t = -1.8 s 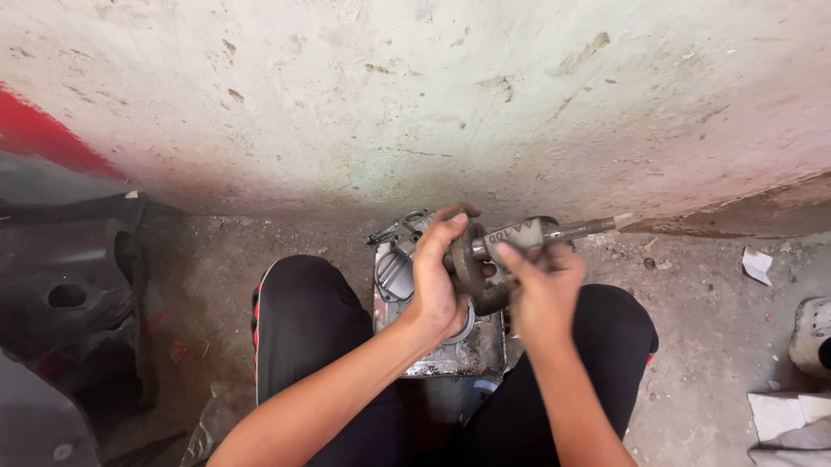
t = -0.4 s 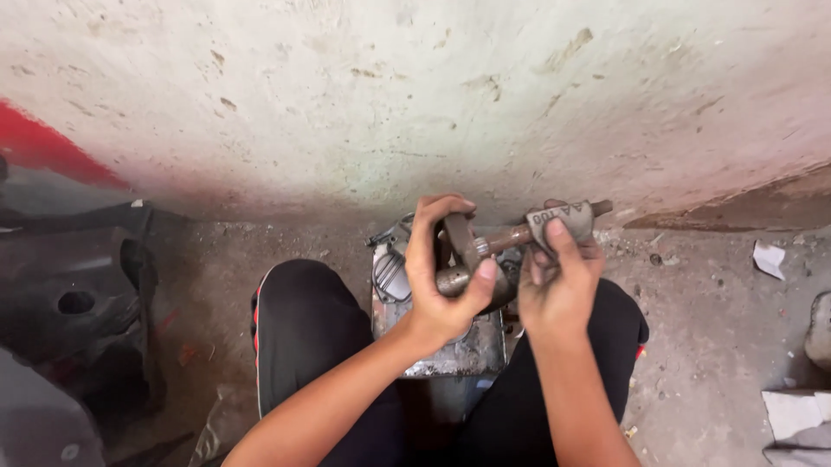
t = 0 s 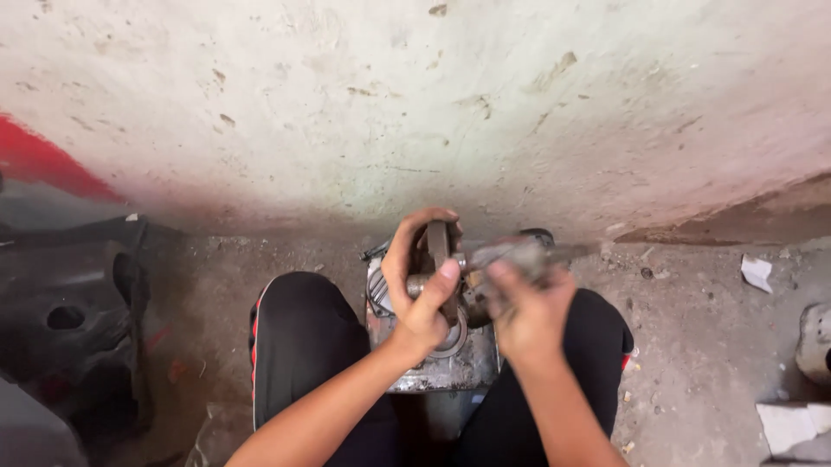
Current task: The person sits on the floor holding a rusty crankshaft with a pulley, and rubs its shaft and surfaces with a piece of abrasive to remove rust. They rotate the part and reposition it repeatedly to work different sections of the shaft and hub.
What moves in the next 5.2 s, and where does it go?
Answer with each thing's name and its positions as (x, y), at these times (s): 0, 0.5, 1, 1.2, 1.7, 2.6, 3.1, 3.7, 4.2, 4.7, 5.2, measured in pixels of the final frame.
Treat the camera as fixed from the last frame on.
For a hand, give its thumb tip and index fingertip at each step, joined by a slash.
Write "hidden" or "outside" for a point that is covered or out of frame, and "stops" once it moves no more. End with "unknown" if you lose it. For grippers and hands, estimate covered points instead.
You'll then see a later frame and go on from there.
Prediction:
gray piece of sandpaper: (509, 257) (489, 264) (501, 269) (526, 258) (547, 252) (497, 258) (497, 257) (519, 248) (495, 257) (568, 253) (532, 257)
left hand: (453, 268)/(446, 218) (435, 277)/(431, 220) (450, 275)/(446, 226) (443, 269)/(440, 221) (449, 271)/(442, 218) (447, 268)/(438, 218) (450, 264)/(440, 215) (454, 259)/(449, 215) (444, 250)/(449, 218) (430, 259)/(438, 218) (446, 261)/(444, 216)
right hand: (493, 268)/(506, 248) (470, 275)/(486, 248) (489, 270)/(500, 254) (532, 256)/(539, 246) (542, 246)/(547, 250) (489, 268)/(494, 249) (507, 250)/(514, 236) (494, 260)/(502, 246) (485, 261)/(498, 243) (552, 250)/(563, 232) (513, 262)/(521, 245)

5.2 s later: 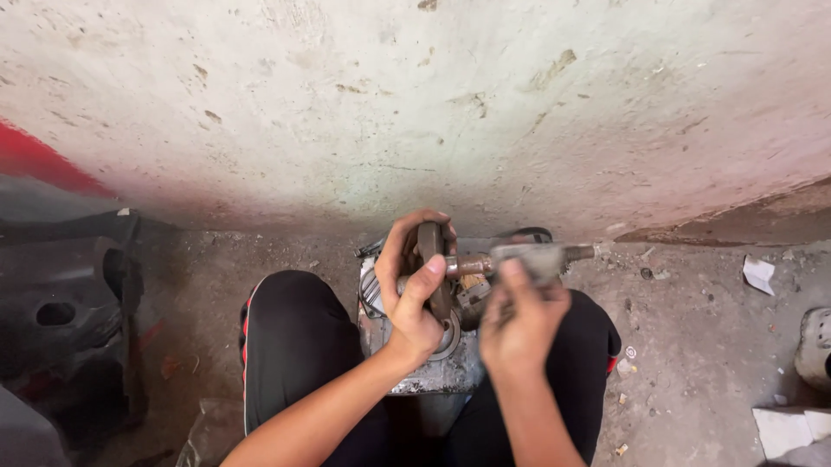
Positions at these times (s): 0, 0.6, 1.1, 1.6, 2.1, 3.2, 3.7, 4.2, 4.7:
gray piece of sandpaper: (528, 261) (492, 267) (496, 265) (514, 251) (526, 249) (523, 252) (546, 243) (514, 249) (485, 260)
right hand: (509, 265)/(518, 248) (480, 267)/(492, 259) (499, 258)/(509, 250) (502, 254)/(517, 248) (496, 258)/(507, 245) (500, 252)/(508, 244) (502, 257)/(513, 249) (482, 262)/(494, 246) (468, 268)/(480, 250)

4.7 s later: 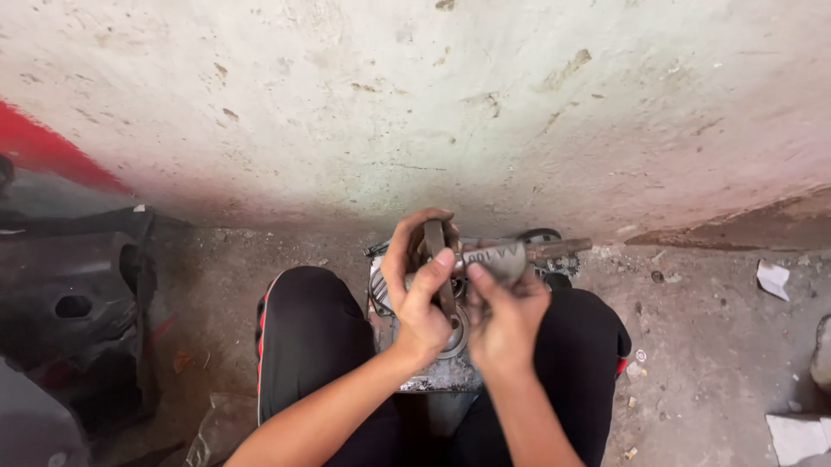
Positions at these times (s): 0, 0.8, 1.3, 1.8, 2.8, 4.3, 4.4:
gray piece of sandpaper: (496, 261) (499, 264) (499, 264) (548, 252) (514, 257) (554, 246) (522, 256)
right hand: (479, 268)/(491, 250) (479, 265)/(490, 250) (495, 259)/(503, 264) (517, 254)/(525, 247) (484, 267)/(500, 256) (514, 256)/(521, 241) (505, 258)/(516, 243)

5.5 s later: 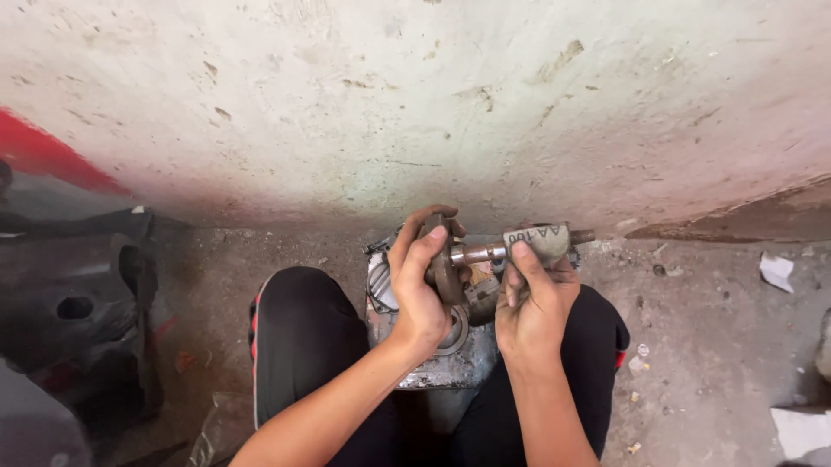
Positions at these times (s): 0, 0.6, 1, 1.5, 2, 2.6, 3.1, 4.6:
rusty steel crankshaft half: (460, 256) (453, 247) (460, 248) (464, 251) (452, 256) (456, 258) (439, 245) (455, 246)
gray piece of sandpaper: (539, 243) (542, 241) (543, 240) (544, 241) (490, 255) (558, 231) (593, 225) (497, 269)
left hand: (434, 231)/(451, 211) (434, 220)/(448, 203) (442, 209)/(461, 225) (458, 241)/(453, 212) (441, 246)/(447, 214) (445, 252)/(450, 212) (408, 217)/(431, 206) (479, 255)/(469, 218)
right hand: (520, 243)/(530, 230) (527, 243)/(532, 227) (528, 242)/(539, 238) (530, 242)/(532, 227) (472, 267)/(481, 244) (561, 244)/(576, 207) (598, 259)/(612, 237) (486, 292)/(482, 268)

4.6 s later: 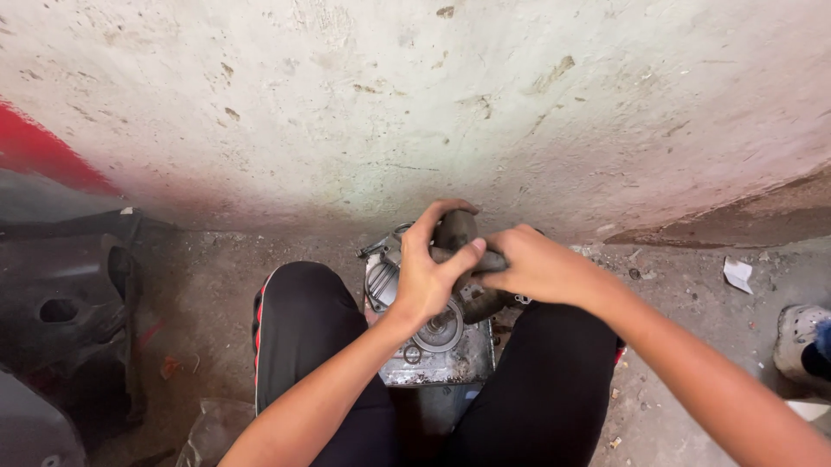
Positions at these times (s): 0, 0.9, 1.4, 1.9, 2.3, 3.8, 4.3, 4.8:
rusty steel crankshaft half: (456, 237) (446, 230) (440, 226) (455, 241) (464, 249) (458, 246) (473, 260) (476, 245)
gray piece of sandpaper: (491, 262) (490, 258) (488, 240) (475, 278) (460, 288) hidden hidden hidden
left hand: (479, 244)/(468, 212) (467, 230)/(457, 206) (456, 226)/(453, 204) (476, 258)/(477, 224) (482, 259)/(487, 238) (484, 270)/(483, 223) (491, 286)/(496, 241) (500, 261)/(483, 221)
right hand: (481, 283)/(477, 262) (457, 285)/(492, 229) (469, 278)/(465, 225) (463, 289)/(471, 285) (467, 297)/(477, 303) (456, 287)/(458, 285) (453, 302)/(451, 302) (452, 280)/(452, 267)

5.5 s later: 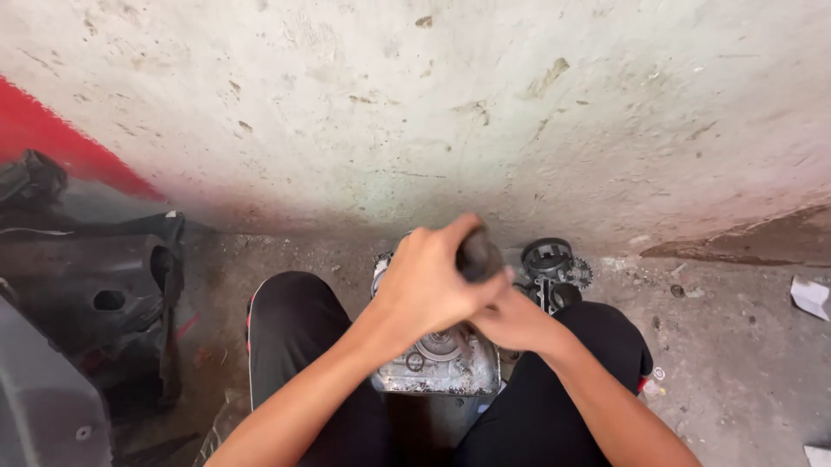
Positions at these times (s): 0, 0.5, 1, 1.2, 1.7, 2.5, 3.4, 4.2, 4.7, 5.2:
rusty steel crankshaft half: (479, 257) (460, 221) (443, 269) (446, 237) (422, 240) (430, 274) (454, 242) (454, 253) (473, 310) (450, 246)
left hand: (504, 283)/(486, 242) (483, 248)/(462, 224) (466, 282)/(467, 236) (467, 248)/(439, 223) (454, 245)/(438, 200) (444, 284)/(441, 244) (475, 262)/(455, 224) (473, 257)/(457, 224) (484, 330)/(473, 280) (475, 262)/(449, 229)
right hand: (455, 306)/(451, 298) (450, 281)/(452, 275) (447, 296)/(446, 281) (423, 282)/(427, 258) (436, 263)/(432, 250) (452, 286)/(441, 266) (464, 300)/(456, 296) (468, 285)/(465, 276) (464, 318)/(450, 295) (464, 294)/(459, 275)

